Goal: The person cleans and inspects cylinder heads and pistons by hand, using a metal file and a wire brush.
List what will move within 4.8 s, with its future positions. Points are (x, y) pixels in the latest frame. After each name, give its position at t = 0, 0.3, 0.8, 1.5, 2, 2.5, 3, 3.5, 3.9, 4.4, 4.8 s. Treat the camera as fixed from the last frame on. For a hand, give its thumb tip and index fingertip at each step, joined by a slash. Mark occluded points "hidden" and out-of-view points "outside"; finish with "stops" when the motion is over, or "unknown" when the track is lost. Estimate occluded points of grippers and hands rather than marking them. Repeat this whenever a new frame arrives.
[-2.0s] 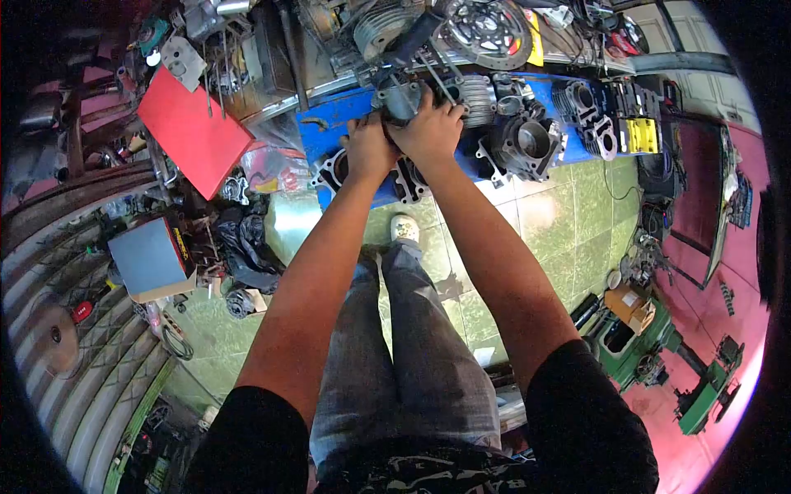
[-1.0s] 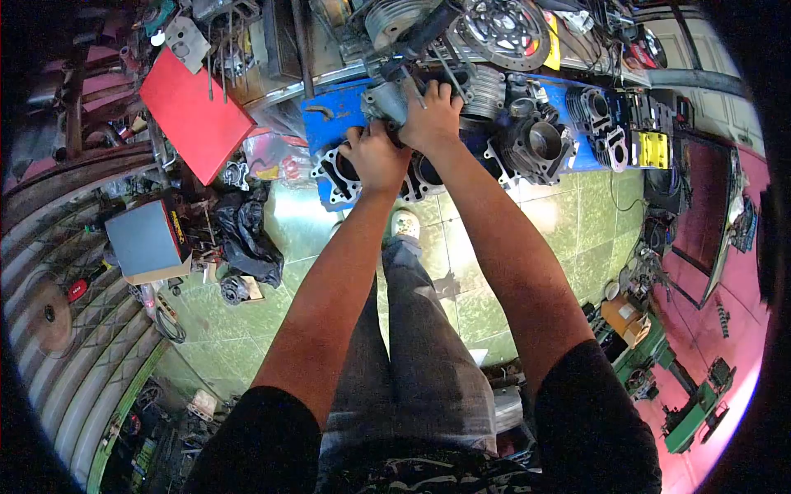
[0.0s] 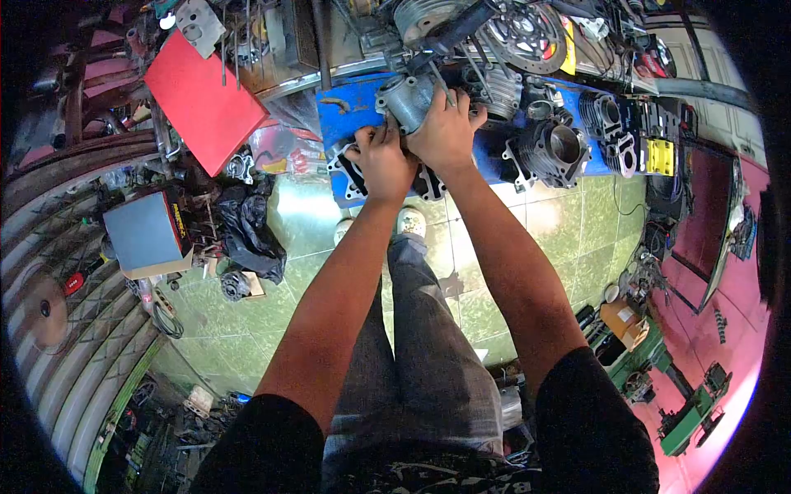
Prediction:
grey aluminium cylinder head: (408, 101) (421, 100) (417, 101) (427, 107) (427, 107) (427, 107) (421, 105) (422, 113) (422, 118) (421, 131) (414, 154)
silver cylinder block: (351, 168) (351, 168) (371, 158) (361, 135) (355, 112) (355, 102) (350, 106) stops
black cylinder block: (428, 179) (428, 179) (428, 179) (445, 169) (472, 167) (474, 166) (477, 173) (477, 173) (473, 167) (475, 171) (485, 182)
left hand: (410, 148)/(391, 115) (417, 146)/(400, 111) (388, 196)/(346, 142) (369, 165)/(339, 122) (366, 140)/(332, 103) (367, 129)/(338, 92) (417, 168)/(395, 123) (412, 144)/(392, 125) (410, 148)/(395, 130) (402, 156)/(391, 134) (389, 177)/(383, 154)
right hand: (415, 131)/(441, 83) (408, 122)/(458, 83) (408, 135)/(449, 80) (426, 200)/(463, 150) (449, 194)/(485, 150) (445, 189)/(483, 142) (401, 134)/(459, 89) (427, 146)/(457, 100) (451, 195)/(478, 148) (462, 199)/(479, 160) (472, 205)/(496, 166)

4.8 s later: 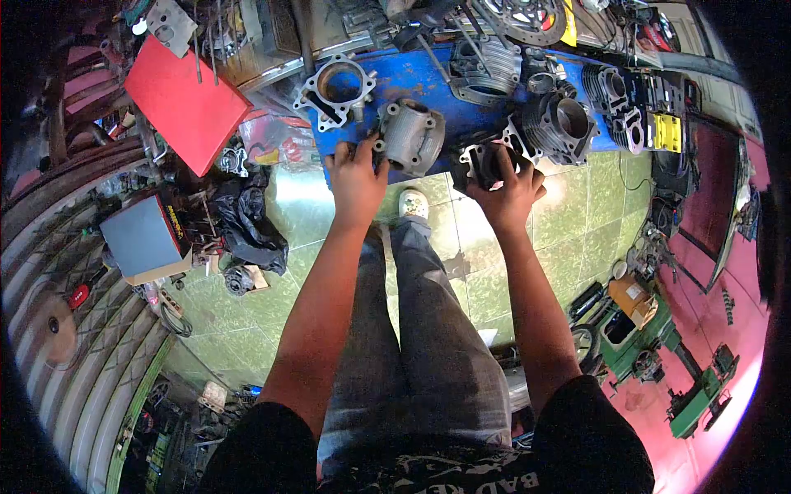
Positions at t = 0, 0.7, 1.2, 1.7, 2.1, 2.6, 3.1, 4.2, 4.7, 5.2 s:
grey aluminium cylinder head: (409, 136) (399, 148) (377, 162) (363, 167) (365, 175) (370, 279) (256, 454) hidden hidden hidden
black cylinder block: (487, 163) (473, 142) (463, 138) (463, 145) stops
left hand: (383, 162)/(375, 138) (374, 177)/(366, 150) (350, 190)/(340, 164) (366, 197)/(336, 189) (380, 208)/(353, 192) (370, 312)/(344, 279) (270, 435)/(221, 441) unknown
right hand: (474, 186)/(498, 144) (460, 171)/(481, 124) (448, 159)/(476, 112) (389, 181)/(354, 136) (395, 196)/(363, 138) (388, 305)/(375, 240) (344, 472)/outside unknown

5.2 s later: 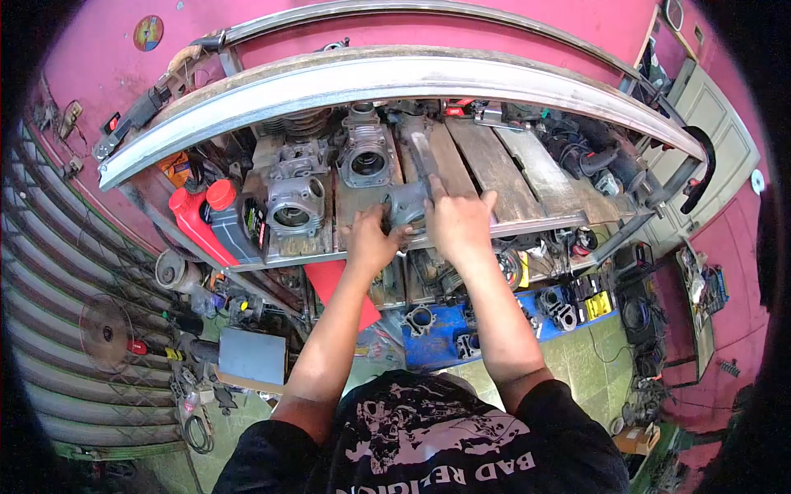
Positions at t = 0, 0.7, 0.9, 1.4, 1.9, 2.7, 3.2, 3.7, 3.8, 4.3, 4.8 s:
wire brush: (425, 164) (414, 194) (402, 169) (393, 184) (423, 192) (443, 178) (448, 193) (453, 205) (455, 215) (456, 234) (450, 186)
right hand: (431, 207)/(438, 184) (421, 245)/(425, 215) (405, 208)/(408, 182) (405, 234)/(405, 205) (426, 250)/(434, 217) (458, 204)/(459, 182) (459, 213)/(462, 193) (463, 229)/(463, 211) (461, 247)/(463, 225) (455, 272)/(468, 245) (472, 215)/(467, 192)

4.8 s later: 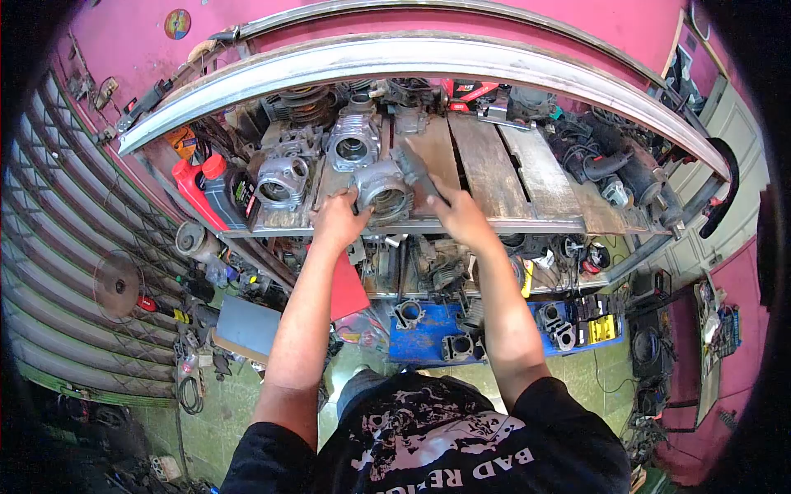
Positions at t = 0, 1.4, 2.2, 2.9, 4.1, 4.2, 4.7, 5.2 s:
wire brush: (419, 173) (432, 199) (414, 232) (416, 189) (416, 215) (406, 242) (397, 254) (412, 229)
left hand: (370, 212)/(356, 194) (390, 212)/(370, 202) (384, 197)/(387, 159) (381, 200)/(389, 168) (384, 197)/(391, 165) (385, 194)/(392, 164) (374, 200)/(387, 162) (376, 202)/(388, 157)
right hand: (431, 201)/(434, 179) (421, 225)/(439, 205) (397, 265)/(419, 242) (411, 211)/(430, 194) (398, 253)/(424, 229) (383, 286)/(412, 261) (371, 298)/(397, 268) (397, 281)/(424, 242)

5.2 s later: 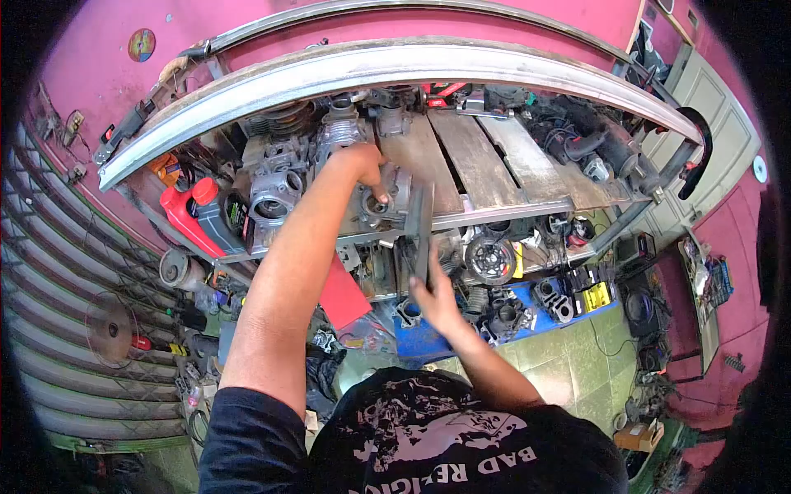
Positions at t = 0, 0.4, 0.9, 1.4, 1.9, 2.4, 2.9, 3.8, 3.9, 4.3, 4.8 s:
wire brush: (420, 230) (424, 211) (427, 216) (416, 220) (414, 226) (406, 235) (407, 224) (417, 223) (406, 249) (401, 236) (391, 245)
left hand: (382, 208)/(384, 161) (385, 205)/(376, 164) (399, 214)/(360, 189) (398, 198)/(362, 188) (395, 197)/(360, 185) (383, 202)/(351, 189) (369, 202)/(352, 189) stops
right hand: (413, 282)/(434, 241) (413, 251)/(434, 213) (417, 248)/(440, 213) (400, 254)/(426, 217) (392, 259)/(425, 220) (381, 278)/(420, 235) (388, 275)/(416, 227) (399, 262)/(429, 227) (382, 293)/(415, 257) (372, 273)/(406, 241) (356, 279)/(397, 251)

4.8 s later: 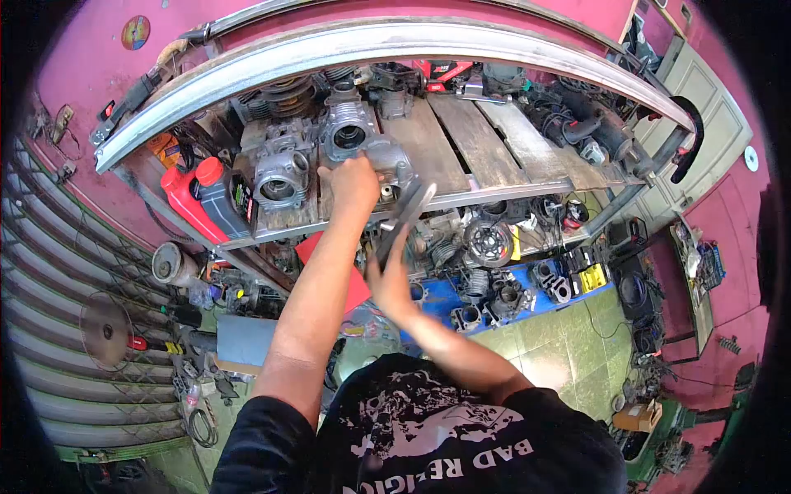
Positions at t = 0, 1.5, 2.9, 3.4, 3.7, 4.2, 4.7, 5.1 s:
grey aluminium cylinder head: (384, 169) (382, 170) (382, 164) (381, 166) (381, 167) (382, 180) (370, 176) (369, 172)
wire brush: (404, 222) (417, 207) (415, 220) (416, 218) (418, 180) (418, 188) (410, 182) (397, 214)
left hand: (379, 177)/(361, 164) (397, 184)/(377, 182) (376, 178)/(371, 147) (375, 179)/(370, 146) (377, 178)/(370, 145) (379, 182)/(361, 156) (367, 194)/(359, 162) (367, 187)/(354, 161)
right hand: (369, 257)/(409, 229) (396, 241)/(423, 208) (408, 265)/(423, 227) (404, 267)/(428, 223) (409, 214)/(430, 178) (408, 218)/(424, 185) (397, 208)/(419, 184) (381, 250)/(411, 215)

